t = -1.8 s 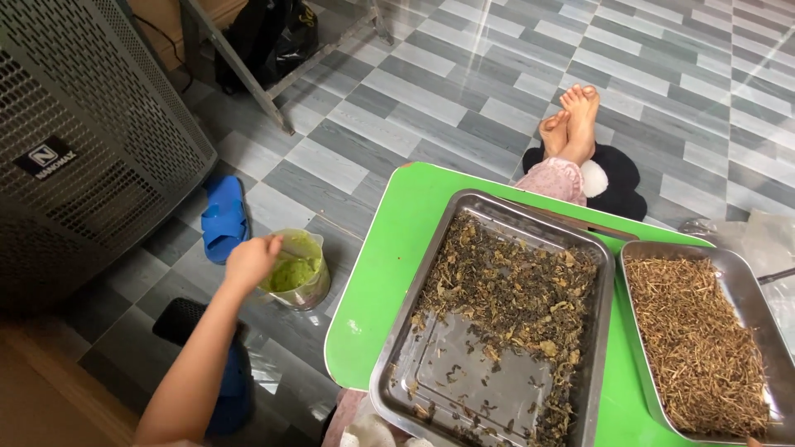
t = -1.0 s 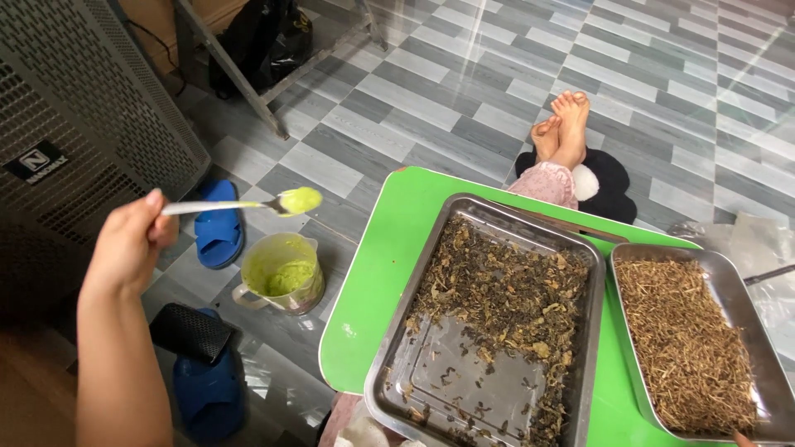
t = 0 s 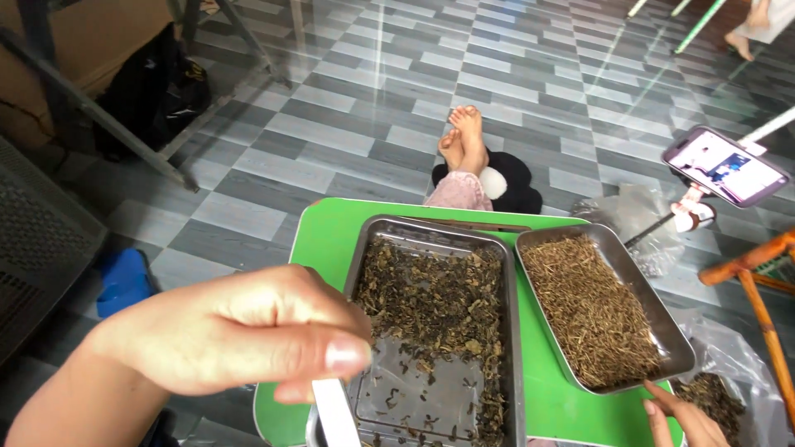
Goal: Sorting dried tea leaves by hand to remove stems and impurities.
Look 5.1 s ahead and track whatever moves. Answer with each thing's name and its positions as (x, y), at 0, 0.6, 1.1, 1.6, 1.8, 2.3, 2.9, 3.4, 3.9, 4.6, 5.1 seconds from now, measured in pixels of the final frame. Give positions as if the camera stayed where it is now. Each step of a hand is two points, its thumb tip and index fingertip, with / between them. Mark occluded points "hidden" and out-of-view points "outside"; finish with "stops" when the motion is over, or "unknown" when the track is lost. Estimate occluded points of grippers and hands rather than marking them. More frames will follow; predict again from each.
metal spoon: (337, 418) (190, 293) (189, 321) (189, 342) stops
left hand: (363, 357)/(286, 392) (130, 218)/(147, 226) unknown
right hand: (653, 403)/(646, 382) (653, 406)/(648, 386) (644, 409)/(640, 389) (640, 408)/(635, 390) (570, 385)/(565, 366) (445, 291)/(439, 280) (448, 292)/(440, 283) (447, 293)/(441, 285) (439, 303)/(437, 295) stops

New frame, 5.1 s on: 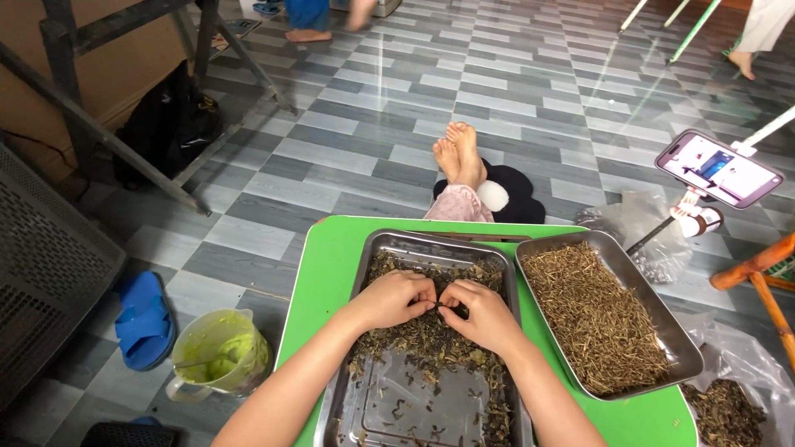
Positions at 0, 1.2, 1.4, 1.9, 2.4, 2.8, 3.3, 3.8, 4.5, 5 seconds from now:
left hand: (428, 305)/(426, 306) (425, 293)/(422, 295) (421, 291)/(420, 292) (408, 344)/(404, 329) (409, 314)/(414, 312) (408, 330)/(409, 327) (424, 302)/(423, 303) (425, 312)/(427, 312) (417, 332)/(411, 338) (433, 299)/(436, 294)
right hand: (444, 308)/(443, 309) (450, 302)/(451, 304) (450, 300)/(448, 301) (452, 299)/(447, 300) (452, 299)/(448, 301) (451, 299)/(449, 301) (446, 303)/(443, 302) (452, 300)/(453, 308) (457, 299)/(462, 309) (449, 308)/(446, 298)

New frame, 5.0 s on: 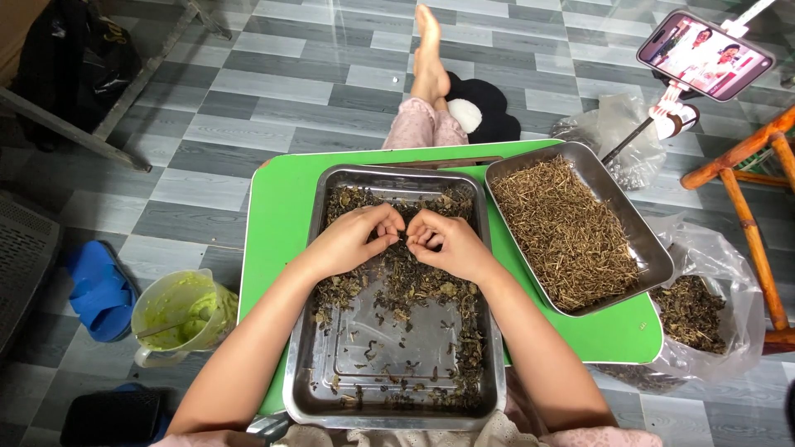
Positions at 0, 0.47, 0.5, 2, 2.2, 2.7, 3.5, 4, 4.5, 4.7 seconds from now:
left hand: (394, 241)/(397, 236) (398, 246)/(402, 240) (394, 250)/(397, 245) (397, 250)/(402, 241) (397, 246)/(402, 239) (391, 233)/(394, 229) (368, 253)/(365, 252) (377, 248)/(371, 250) (404, 234)/(404, 241) (403, 240)/(403, 248)
right hand: (414, 248)/(409, 239) (412, 245)/(409, 243) (416, 241)/(412, 239) (408, 246)/(416, 251) (411, 244)/(421, 252) (467, 217)/(468, 224) (447, 211)/(453, 227) (445, 212)/(448, 227) (416, 239)/(417, 240) (410, 253)/(410, 245)

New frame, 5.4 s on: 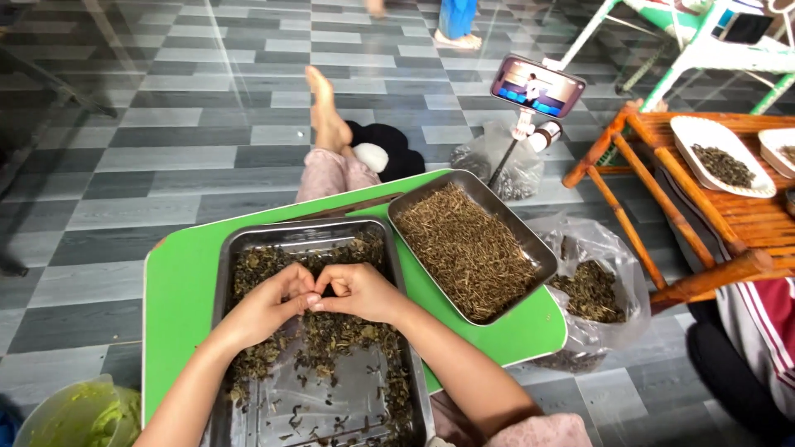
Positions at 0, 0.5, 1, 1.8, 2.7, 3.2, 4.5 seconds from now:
left hand: (314, 300)/(315, 294) (310, 293)/(313, 311) (309, 299)/(310, 308) (303, 299)/(304, 310) (305, 299)/(309, 301) (308, 303)/(314, 303) (304, 300)/(308, 306)

